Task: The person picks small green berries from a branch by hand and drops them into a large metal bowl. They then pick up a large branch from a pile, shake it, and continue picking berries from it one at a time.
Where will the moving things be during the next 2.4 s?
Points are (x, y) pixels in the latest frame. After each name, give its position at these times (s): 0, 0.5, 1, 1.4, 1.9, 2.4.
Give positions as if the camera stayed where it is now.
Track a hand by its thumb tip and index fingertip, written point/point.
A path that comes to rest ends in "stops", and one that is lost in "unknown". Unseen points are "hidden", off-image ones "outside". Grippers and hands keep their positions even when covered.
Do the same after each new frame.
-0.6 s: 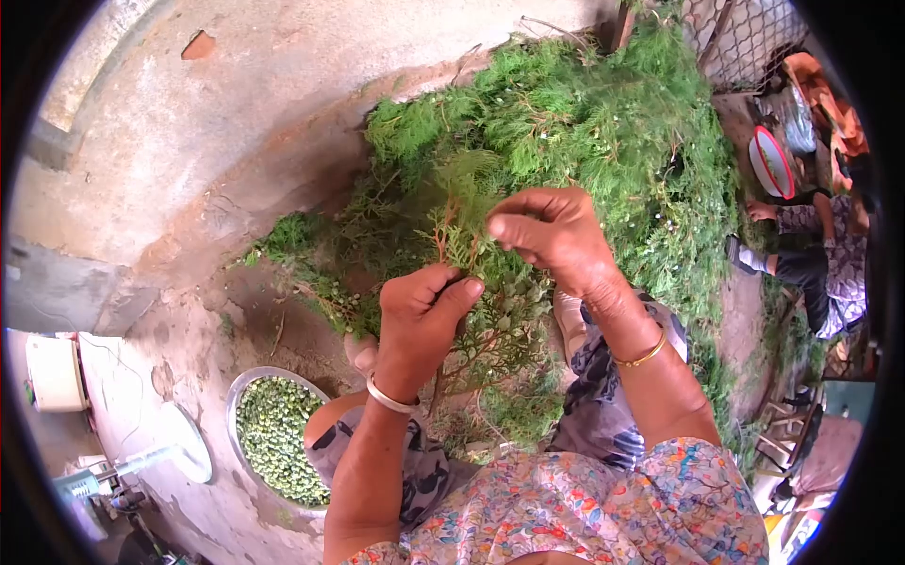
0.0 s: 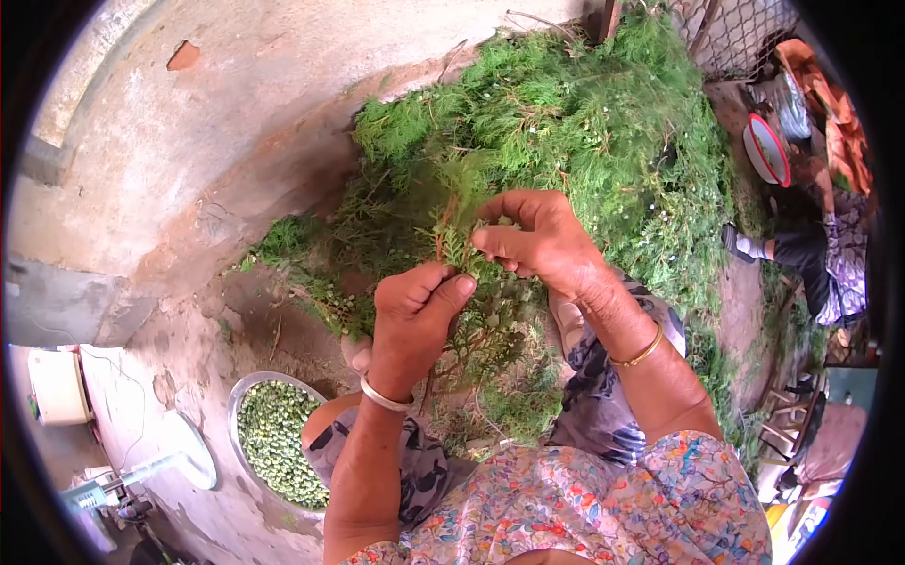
left hand: (468, 285)/(460, 294) (465, 284)/(456, 296) (473, 273)/(470, 291) (456, 275)/(454, 297) (466, 267)/(463, 292) (460, 264)/(465, 286)
right hand: (480, 235)/(482, 233) (525, 166)/(524, 188) (486, 220)/(496, 213) (512, 212)/(498, 207) (488, 238)/(478, 235) (501, 234)/(495, 226)

